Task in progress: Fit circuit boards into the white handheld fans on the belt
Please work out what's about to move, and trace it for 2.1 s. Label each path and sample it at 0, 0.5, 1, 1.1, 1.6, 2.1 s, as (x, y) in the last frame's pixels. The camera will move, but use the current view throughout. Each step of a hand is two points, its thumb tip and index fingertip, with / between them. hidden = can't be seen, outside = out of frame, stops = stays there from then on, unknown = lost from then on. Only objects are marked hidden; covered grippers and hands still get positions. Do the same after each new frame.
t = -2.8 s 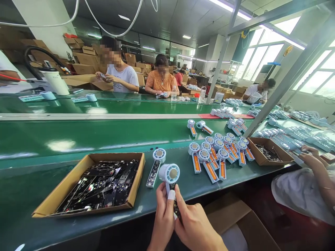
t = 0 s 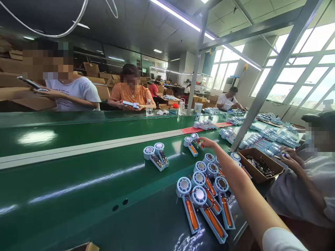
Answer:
pale blue handheld fan: (190, 146) (186, 147) (184, 143) (174, 151) (151, 229) (153, 233)
pale blue handheld fan: (197, 141) (197, 143) (193, 141) (184, 149) (164, 229) (157, 237)
right hand: (198, 144)/(199, 142) (190, 147)/(192, 145) (186, 147)/(189, 148) (179, 159)/(187, 167) (162, 244)/(168, 217) outside/(159, 220)

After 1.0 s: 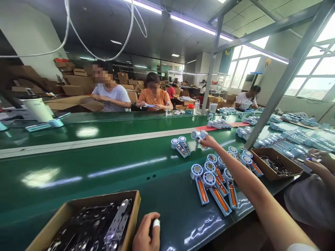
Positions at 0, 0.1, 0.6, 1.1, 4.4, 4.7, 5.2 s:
pale blue handheld fan: (197, 138) (181, 153) outside hidden (178, 241) (179, 239) (175, 233)
pale blue handheld fan: (205, 137) (197, 140) (185, 187) (179, 192) (185, 188) (184, 189) (185, 192)
black circuit board: hidden hidden hidden hidden hidden (119, 201) outside
right hand: (199, 142)/(202, 143) (193, 149)/(199, 156) (179, 209)/(183, 193) (173, 217)/(177, 190) (183, 218)/(177, 203) (182, 219)/(176, 204) (193, 231)/(187, 215)

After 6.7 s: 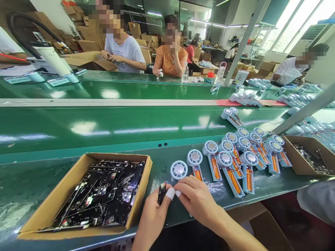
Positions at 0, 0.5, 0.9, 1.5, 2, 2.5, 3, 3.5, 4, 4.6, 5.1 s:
pale blue handheld fan: (179, 179) (177, 182) (179, 185) (173, 199) stops
black circuit board: (162, 193) (165, 194) (169, 192) (170, 195) (160, 196) (164, 197) (161, 199) (162, 201) (159, 206) (161, 203) (166, 195)
left hand: (172, 188)/(173, 193) (171, 193)/(170, 205) (166, 198)/(173, 198) (168, 199)/(172, 207) (159, 200)/(162, 185) (159, 210)/(170, 208) (165, 202)/(169, 200) (161, 203)/(163, 190) (161, 208)/(167, 196) (161, 207)/(165, 190) (156, 211)/(170, 192)
right hand: (178, 189)/(173, 194) (179, 187)/(179, 196) (178, 189)/(178, 198) (179, 191)/(173, 195) (202, 197)/(188, 186) (171, 193)/(167, 195) (174, 200)/(164, 202) (175, 192)/(167, 196) (174, 192)/(168, 198) (186, 203)/(167, 202) (175, 193)/(168, 194)

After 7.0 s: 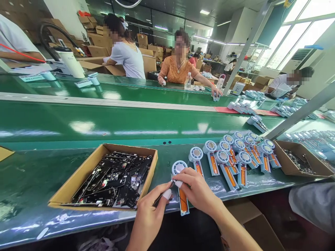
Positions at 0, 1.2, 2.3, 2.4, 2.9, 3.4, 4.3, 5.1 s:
pale blue handheld fan: (181, 185) (175, 190) (176, 187) (176, 187) (174, 180) (175, 170) stops
pale blue handheld fan: (198, 162) (198, 162) (198, 162) (198, 162) (198, 162) (198, 162) (198, 162) (196, 171)
black circuit board: (163, 194) (198, 200) (182, 196) (181, 195) (181, 190) (177, 177) (167, 178) (167, 178)
left hand: (169, 191)/(174, 185) (181, 190)/(180, 182) (176, 195)/(173, 180) (177, 192)/(175, 180) (171, 187)/(169, 175) (177, 189)/(176, 178) unknown
right hand: (180, 181)/(170, 181) (186, 192)/(185, 185) (179, 188)/(186, 207) (180, 187)/(187, 208) (186, 198)/(181, 180) (183, 192)/(177, 170) (210, 174)/(203, 171) (197, 173)/(192, 175)

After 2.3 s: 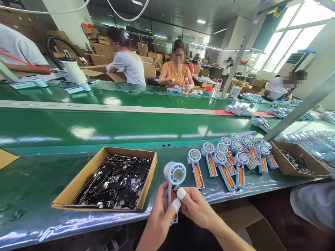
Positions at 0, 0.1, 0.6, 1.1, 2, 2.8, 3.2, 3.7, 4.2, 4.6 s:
pale blue handheld fan: (174, 187) (174, 187) (172, 181) (174, 171) (170, 169) stops
pale blue handheld fan: (196, 167) (196, 167) (196, 167) (196, 167) (196, 167) (195, 172) (185, 179) (185, 181) stops
black circuit board: (180, 195) (179, 194) (179, 191) (176, 178) (165, 179) stops
black circuit board: hidden hidden hidden hidden hidden (160, 194) (176, 189) (175, 187) (174, 193) (175, 192)
left hand: (174, 195)/(172, 181) (176, 193)/(174, 181) (170, 187)/(168, 176) (176, 190)/(175, 180) unknown
right hand: (177, 188)/(184, 207) (178, 187)/(185, 208) (184, 198)/(179, 181) (181, 194)/(176, 171) (208, 175)/(201, 172) (196, 174)/(191, 176) (195, 187)/(187, 190) (188, 192)/(182, 190) (189, 189)/(182, 192) (188, 190)/(184, 195)

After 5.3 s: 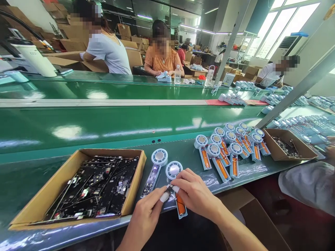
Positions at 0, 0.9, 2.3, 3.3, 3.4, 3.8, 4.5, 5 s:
black circuit board: (169, 190) (164, 191) (163, 198) (161, 196) (162, 196) (165, 194) (161, 196) (162, 201)
left hand: (165, 194)/(172, 190) (164, 197)/(169, 193) (165, 198)/(168, 187) (162, 196)/(165, 183) (160, 198)/(164, 183) (157, 204)/(171, 183) (157, 201)/(163, 185) (161, 202)/(164, 190)
right hand: (179, 186)/(168, 187) (177, 185)/(171, 189) (178, 184)/(171, 188) (185, 193)/(171, 190) (187, 197)/(173, 199) (187, 199)/(171, 199) (172, 190)/(168, 192) (177, 191)/(168, 192)

